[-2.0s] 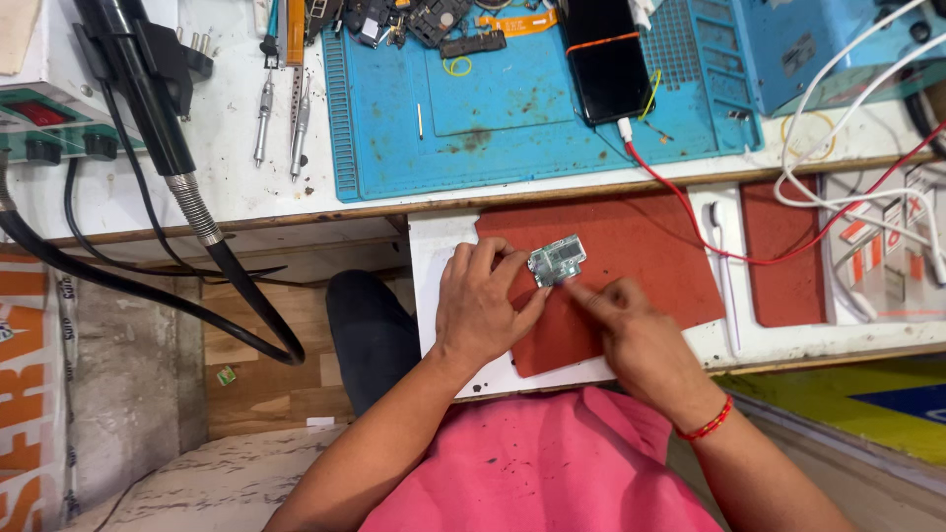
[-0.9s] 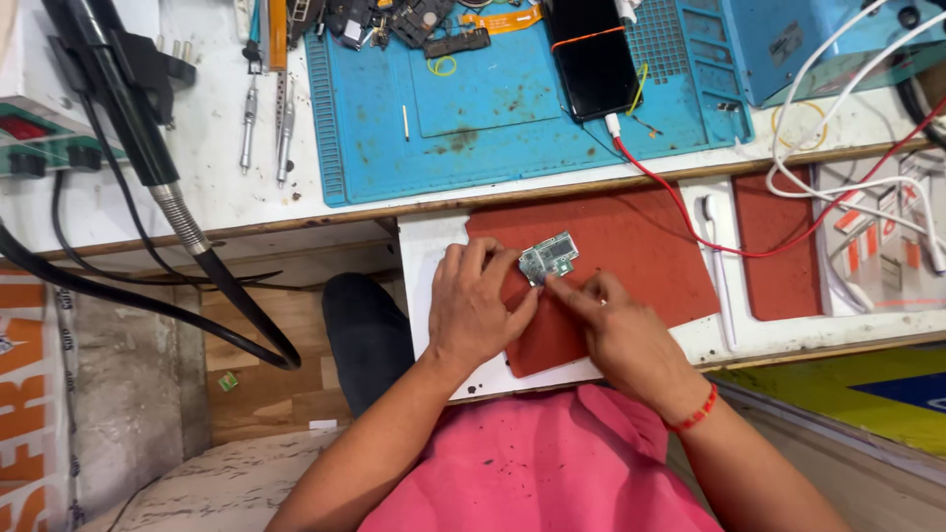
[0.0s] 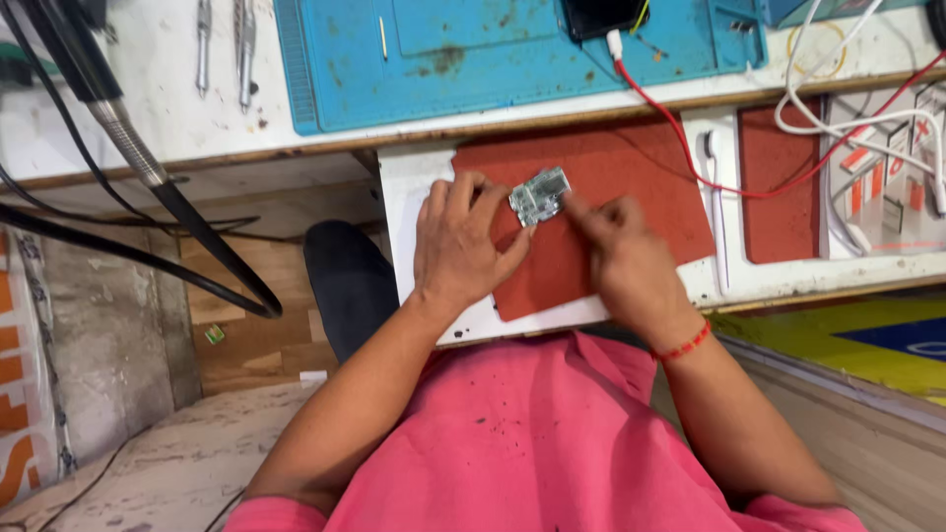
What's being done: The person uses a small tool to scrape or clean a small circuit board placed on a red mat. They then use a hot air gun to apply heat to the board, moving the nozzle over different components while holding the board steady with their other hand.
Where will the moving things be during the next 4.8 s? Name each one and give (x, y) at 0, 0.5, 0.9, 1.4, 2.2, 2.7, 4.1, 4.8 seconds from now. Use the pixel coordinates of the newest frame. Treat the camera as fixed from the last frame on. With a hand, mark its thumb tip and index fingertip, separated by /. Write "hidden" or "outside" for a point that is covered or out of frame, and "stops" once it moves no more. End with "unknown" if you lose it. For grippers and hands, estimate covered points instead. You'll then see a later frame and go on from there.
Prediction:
purple and green toothbrush: (566, 194) (546, 222) (536, 205) (575, 194) (540, 225) (553, 202) (575, 185) (536, 185)
right hand: (598, 237)/(566, 195) (597, 265)/(552, 224) (576, 252)/(546, 201) (610, 240)/(585, 193) (582, 274)/(544, 225) (594, 250)/(560, 200) (606, 240)/(581, 188) (582, 237)/(550, 187)

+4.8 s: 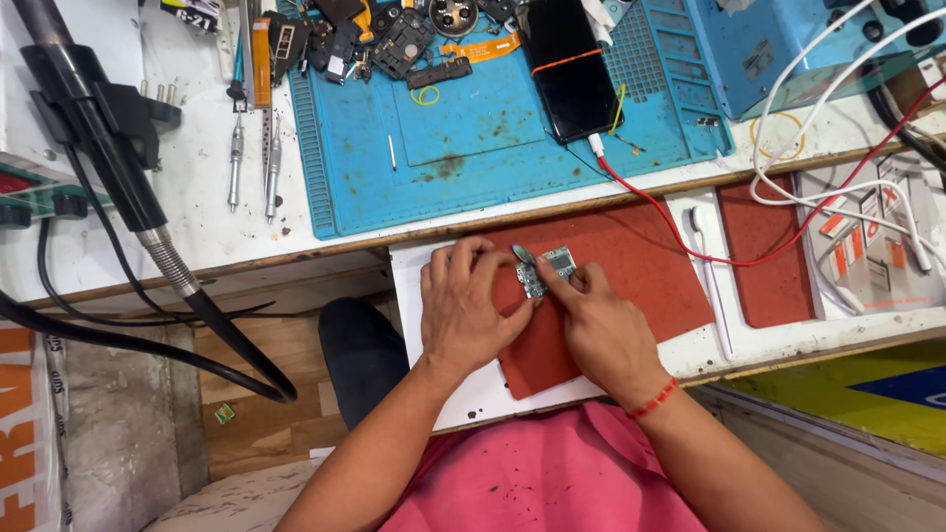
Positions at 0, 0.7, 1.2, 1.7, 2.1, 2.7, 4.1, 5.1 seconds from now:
small green circuit board: (545, 270) (545, 269) (541, 271) (535, 280) (537, 287) (542, 294) (548, 278) (544, 280)
purple and green toothbrush: (534, 263) (565, 259) (574, 253) (542, 287) (565, 275) (573, 286) (542, 278) (558, 275)
left hand: (530, 305)/(510, 263) (535, 305)/(514, 267) (542, 304)/(510, 267) (535, 315)/(517, 275) (531, 314)/(513, 281) (534, 316)/(515, 297) (543, 314)/(514, 266) (541, 311)/(509, 279)
right hand: (580, 308)/(546, 264) (604, 307)/(575, 264) (608, 301)/(582, 254) (584, 331)/(547, 287) (599, 322)/(562, 283) (617, 317)/(581, 279) (605, 307)/(551, 273) (599, 317)/(559, 275)

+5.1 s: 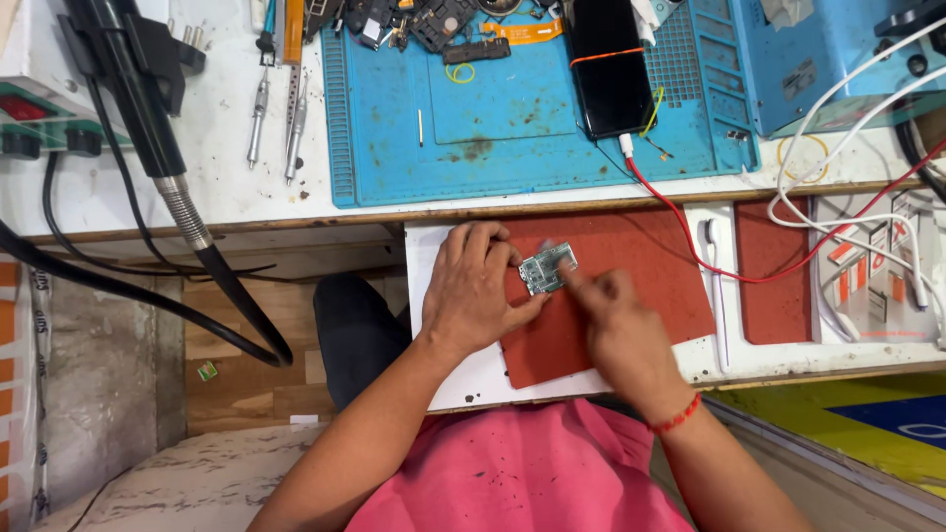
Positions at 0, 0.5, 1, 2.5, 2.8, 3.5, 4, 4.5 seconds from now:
purple and green toothbrush: (560, 265) (557, 292) (565, 277) (575, 255) (562, 256) (542, 279) (546, 284) (535, 272)
right hand: (595, 310)/(562, 264) (598, 338)/(563, 289) (603, 324)/(571, 275) (609, 301)/(584, 253) (595, 308)/(561, 264) (588, 326)/(549, 278) (593, 333)/(552, 284) (585, 317)/(541, 273)

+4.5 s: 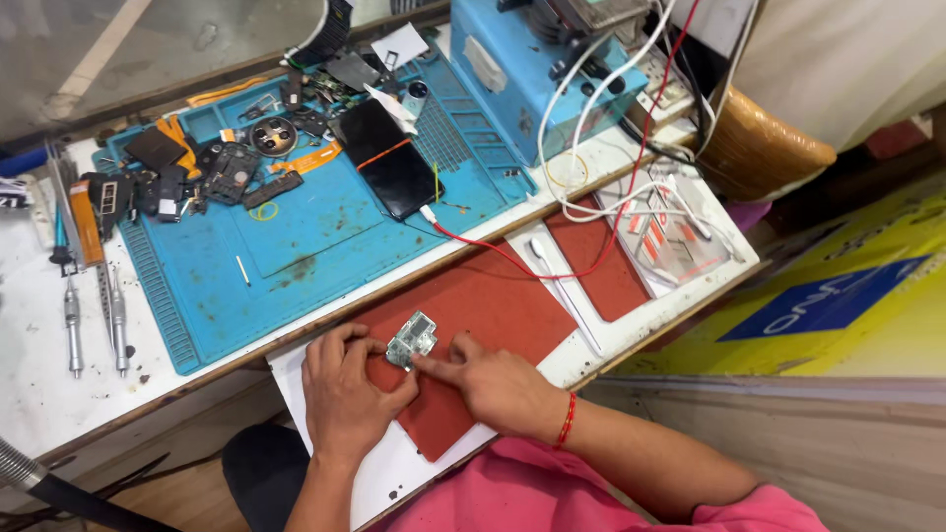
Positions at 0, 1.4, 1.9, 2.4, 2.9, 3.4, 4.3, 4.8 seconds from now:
purple and green toothbrush: (411, 358) (418, 360) (402, 350) (419, 357) (429, 355) (434, 336) (420, 359) (414, 355)
left hand: (410, 378)/(382, 354) (413, 374)/(383, 351) (414, 377)/(380, 339) (414, 376)/(384, 350) (413, 373)/(382, 349) (410, 372)/(381, 348) (409, 371)/(373, 331) (404, 370)/(383, 344)
right hand: (468, 381)/(418, 356) (472, 375)/(424, 350) (467, 369)/(415, 344) (475, 371)/(429, 343) (488, 382)/(437, 347) (472, 361)/(435, 329) (478, 379)/(430, 351) (468, 368)/(424, 342)

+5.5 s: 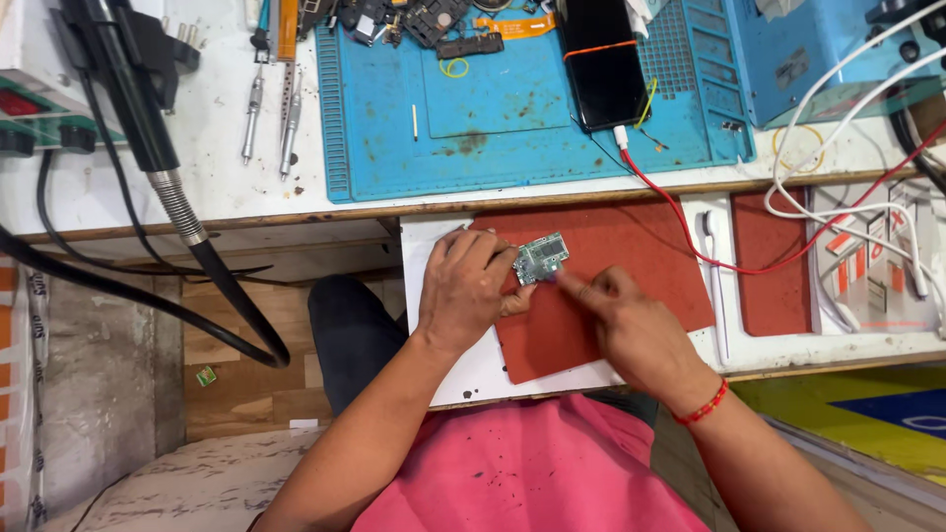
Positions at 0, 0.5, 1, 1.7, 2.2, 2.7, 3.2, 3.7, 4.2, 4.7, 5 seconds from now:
small green circuit board: (540, 259) (544, 261) (543, 267) (540, 266) (543, 272) (545, 270) (551, 260) stops
purple and green toothbrush: (554, 275) (575, 271) (569, 255) (564, 248) (567, 285) (553, 282) (544, 281) (572, 303) (583, 271) (584, 278) (568, 297)
left hand: (525, 289)/(514, 252) (526, 293)/(514, 254) (533, 298)/(510, 260) (532, 295)/(510, 253) (526, 302)/(508, 267) (526, 300)/(511, 263) (531, 292)/(516, 252) (540, 300)/(523, 255) (544, 300)/(527, 255) (536, 290)/(520, 256) (532, 288)/(521, 258)
right hand: (605, 317)/(565, 270) (605, 311)/(575, 261) (598, 313)/(563, 269) (599, 307)/(564, 264) (617, 336)/(579, 281) (594, 325)/(563, 279) (594, 316)/(557, 275) (620, 349)/(581, 294) (621, 316)/(588, 268) (613, 334)/(587, 284) (615, 336)/(582, 286)

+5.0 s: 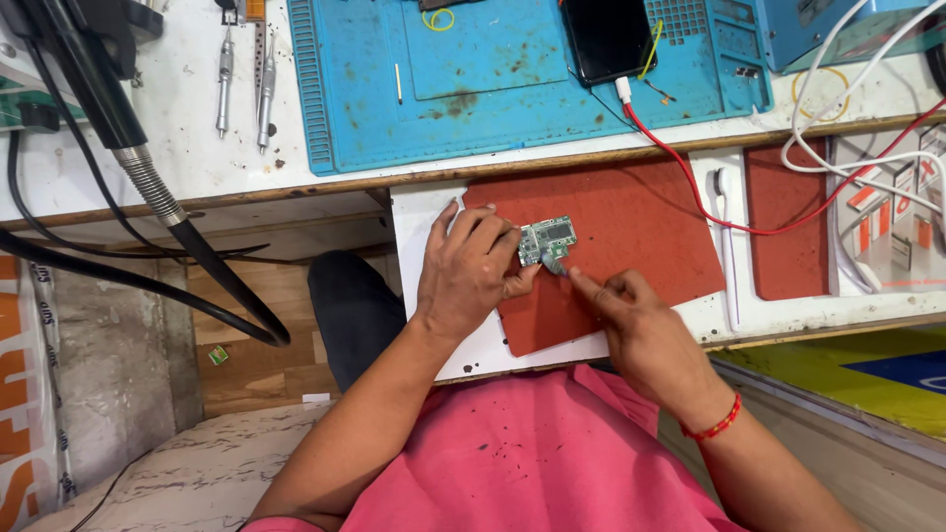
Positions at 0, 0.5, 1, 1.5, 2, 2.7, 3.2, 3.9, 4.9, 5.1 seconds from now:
small green circuit board: (547, 241) (544, 241) (543, 245) (542, 246) (547, 253) (541, 262) (541, 262) (549, 268) (535, 260) (535, 260)
purple and green toothbrush: (565, 273) (545, 256) (562, 242) (542, 247) (573, 255) (675, 226) (678, 252) stops
black hot air gun with hose: (92, 77) (92, 77) (92, 77) (92, 77) (92, 77) (73, 117) (494, 316) (443, 315) stops
left hand: (528, 265)/(515, 235) (530, 274)/(509, 229) (536, 280)/(509, 242) (534, 282)/(510, 235) (542, 287)/(515, 236) (152, 125)/(100, 101) (450, 363)/(420, 351) (454, 277)/(467, 271) stops
right hand: (615, 311)/(579, 261) (594, 284)/(560, 243) (599, 278)/(568, 235) (587, 291)/(548, 248) (615, 292)/(587, 243) (652, 261)/(669, 229) (526, 297)/(536, 264) (594, 276)/(552, 239) (563, 260)/(544, 231) (563, 261)/(544, 231)

